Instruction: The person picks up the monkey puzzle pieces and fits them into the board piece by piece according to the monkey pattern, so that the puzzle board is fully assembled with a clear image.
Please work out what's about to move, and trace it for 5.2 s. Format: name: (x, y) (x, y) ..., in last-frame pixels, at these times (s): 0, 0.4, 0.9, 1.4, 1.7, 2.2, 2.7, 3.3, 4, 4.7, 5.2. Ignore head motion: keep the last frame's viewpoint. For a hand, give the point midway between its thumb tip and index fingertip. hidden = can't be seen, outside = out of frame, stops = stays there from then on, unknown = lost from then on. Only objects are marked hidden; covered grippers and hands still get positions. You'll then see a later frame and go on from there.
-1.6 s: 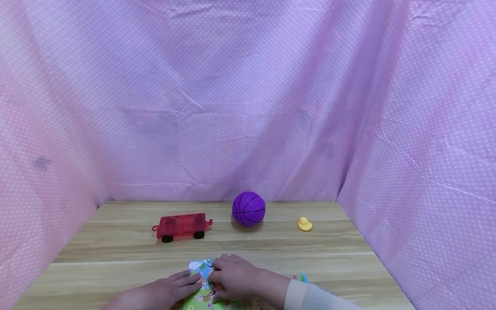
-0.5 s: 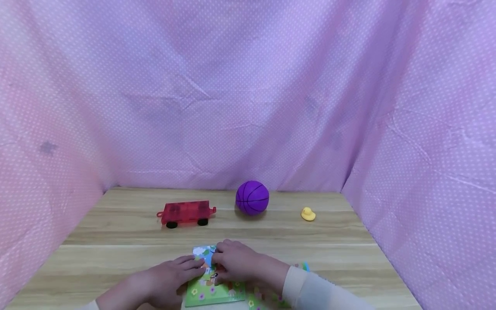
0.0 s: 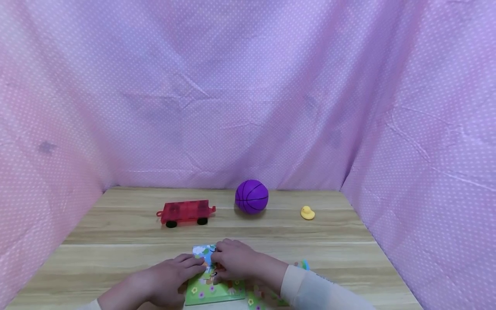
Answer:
blue and green puzzle piece with monkey eye: (303, 267) (303, 267) (303, 267) (303, 267) (303, 267) (303, 267) (303, 267) (303, 268) (302, 270) (300, 267) (274, 254)
left hand: (194, 287) (195, 289) (204, 297) (207, 296) (207, 296) (208, 296) (209, 296) (206, 290) (203, 290) (209, 289) (210, 292)
right hand: (212, 279) (211, 282) (212, 284) (220, 293) (221, 292) (219, 295) (221, 294) (246, 274) (311, 275) (302, 270) (275, 254)

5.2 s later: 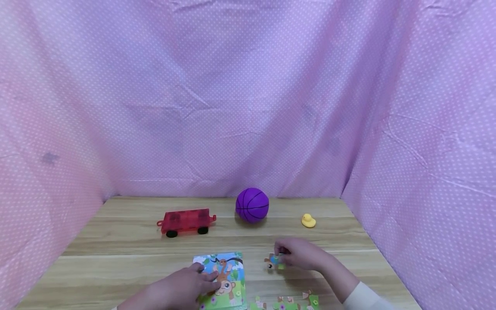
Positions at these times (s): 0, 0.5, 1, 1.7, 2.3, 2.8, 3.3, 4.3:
blue and green puzzle piece with monkey eye: (275, 262) (234, 273) (231, 277) stops
right hand: (276, 262) (236, 274) (229, 283) (226, 287) (225, 287) (226, 287) (236, 299) (303, 300)

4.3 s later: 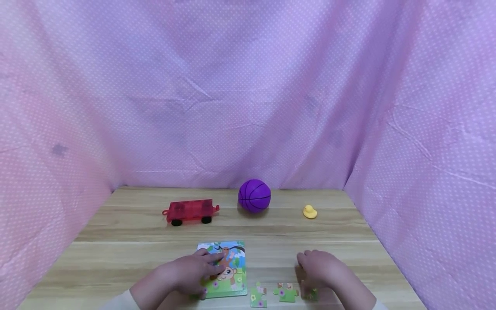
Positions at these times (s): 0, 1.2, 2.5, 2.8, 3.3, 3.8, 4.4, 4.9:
green corner puzzle piece with monkey arm: (309, 291) (259, 269) (237, 282) stops
left hand: (215, 288) (215, 287) (215, 288) (215, 287) (214, 287) (214, 288) (214, 287) (206, 280)
right hand: (302, 288) (251, 276) (229, 291) (231, 287) (231, 283) (230, 284) (231, 287) (232, 287)

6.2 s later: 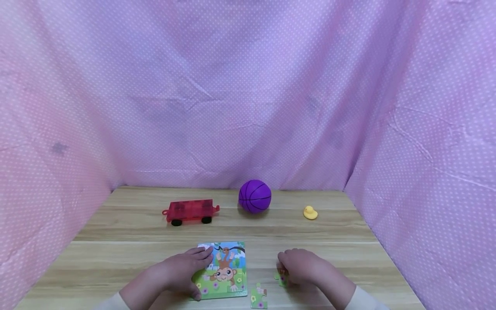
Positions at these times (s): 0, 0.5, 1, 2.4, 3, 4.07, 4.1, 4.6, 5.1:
green edge puzzle piece with monkey chin: (283, 277) (276, 267) (240, 265) (222, 283) stops
green corner puzzle piece with flowers: (259, 297) (259, 297) (259, 297) (259, 297) (259, 297) (259, 297) (258, 296) (257, 297) (238, 286)
right hand: (287, 280) (277, 270) (238, 269) (225, 283) (226, 282) (252, 291) (254, 293) (257, 296) (236, 278)

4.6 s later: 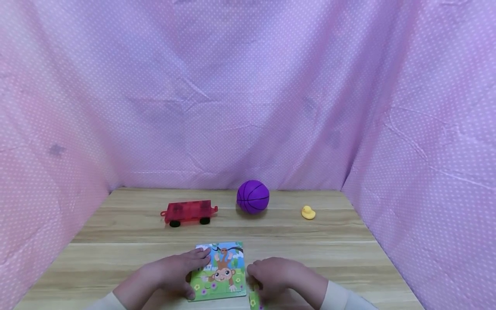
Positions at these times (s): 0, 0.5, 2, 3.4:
green corner puzzle piece with flowers: (255, 297) (236, 286) (201, 286) (202, 287)
right hand: (255, 296) (234, 279) (201, 290) (211, 300)

